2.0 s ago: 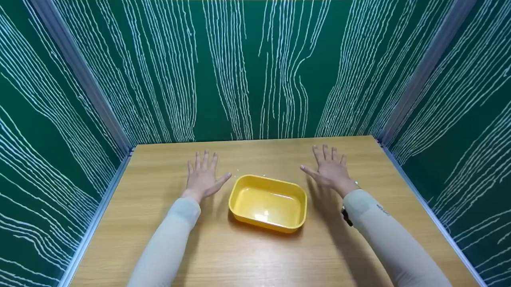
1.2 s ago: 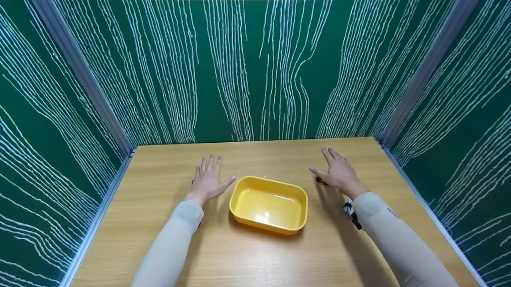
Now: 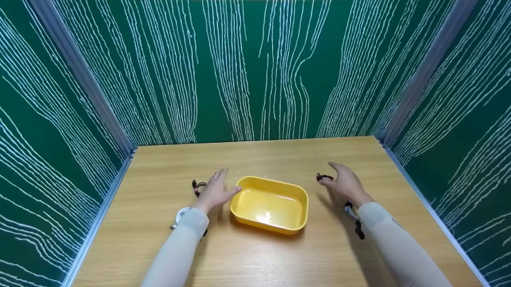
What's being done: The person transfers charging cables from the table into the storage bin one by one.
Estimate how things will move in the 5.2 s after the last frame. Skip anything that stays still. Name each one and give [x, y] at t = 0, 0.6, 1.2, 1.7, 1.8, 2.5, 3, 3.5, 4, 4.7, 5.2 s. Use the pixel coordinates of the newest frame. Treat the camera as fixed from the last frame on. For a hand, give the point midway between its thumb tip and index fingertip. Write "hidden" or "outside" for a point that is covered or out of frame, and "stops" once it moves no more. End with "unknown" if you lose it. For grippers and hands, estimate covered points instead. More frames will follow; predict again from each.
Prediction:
black coiled cable with yellow tie: [325, 179] [325, 179] [325, 179] [325, 179] [325, 179] [325, 179] [321, 181] [321, 181] [320, 178] [317, 175] [312, 174]
left hand: [244, 176] [246, 180] [249, 184] [249, 186] stops
right hand: [335, 170] [335, 174] [334, 174] [335, 177] [334, 177] [333, 180] [331, 183] [332, 183] [330, 181] [329, 178] [325, 177]

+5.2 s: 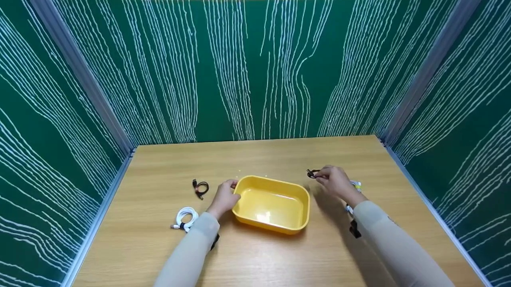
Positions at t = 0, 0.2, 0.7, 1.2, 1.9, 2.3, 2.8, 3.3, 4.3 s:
black coiled cable with yellow tie: [314, 174] [312, 174] [305, 175] [299, 179] [291, 190] [288, 195] [286, 203] [284, 211] [286, 221]
right hand: [326, 176] [324, 176] [317, 178] [311, 183] [305, 194] [302, 199] [300, 206] [299, 212] [300, 220]

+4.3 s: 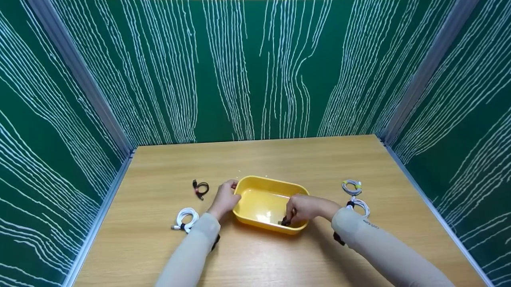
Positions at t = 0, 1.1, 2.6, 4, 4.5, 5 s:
right hand: [300, 220] [298, 211] [307, 179] [330, 172] [333, 173] [338, 172]

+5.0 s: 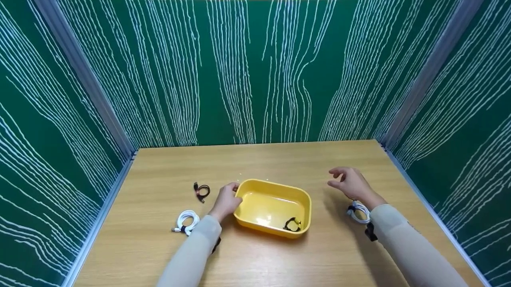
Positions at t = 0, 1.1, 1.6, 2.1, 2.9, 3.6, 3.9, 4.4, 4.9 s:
white coiled cable with yellow tie: [352, 191] [352, 191] [352, 191] [352, 191] [350, 190] [347, 188] [346, 187] [340, 184] [338, 180]
right hand: [339, 176] [353, 181] [357, 187] [359, 192] [358, 195] [357, 195] [353, 190] [349, 188] [346, 184]

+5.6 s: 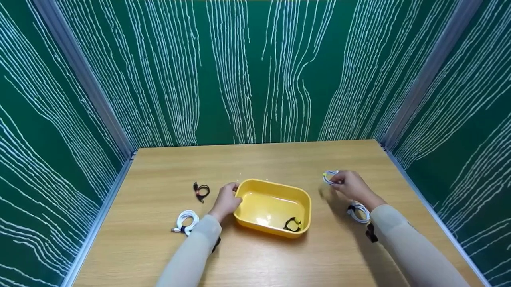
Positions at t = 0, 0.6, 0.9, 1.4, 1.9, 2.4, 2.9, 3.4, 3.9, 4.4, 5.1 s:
white coiled cable with yellow tie: [331, 177] [326, 176] [322, 175] [316, 176] [310, 178] [304, 181] [299, 186] [295, 192] [293, 198] [291, 201] [288, 203]
right hand: [341, 183] [334, 183] [332, 183] [327, 184] [321, 187] [315, 190] [312, 196] [308, 201] [307, 206] [306, 209] [301, 210]

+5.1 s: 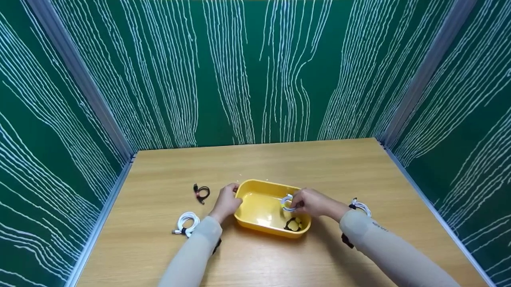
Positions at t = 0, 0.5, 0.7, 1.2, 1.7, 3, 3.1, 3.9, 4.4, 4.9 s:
right hand: [302, 210] [301, 211] [301, 211] [301, 209] [303, 201] [318, 191] [320, 191] [329, 188] [338, 188] [345, 189]

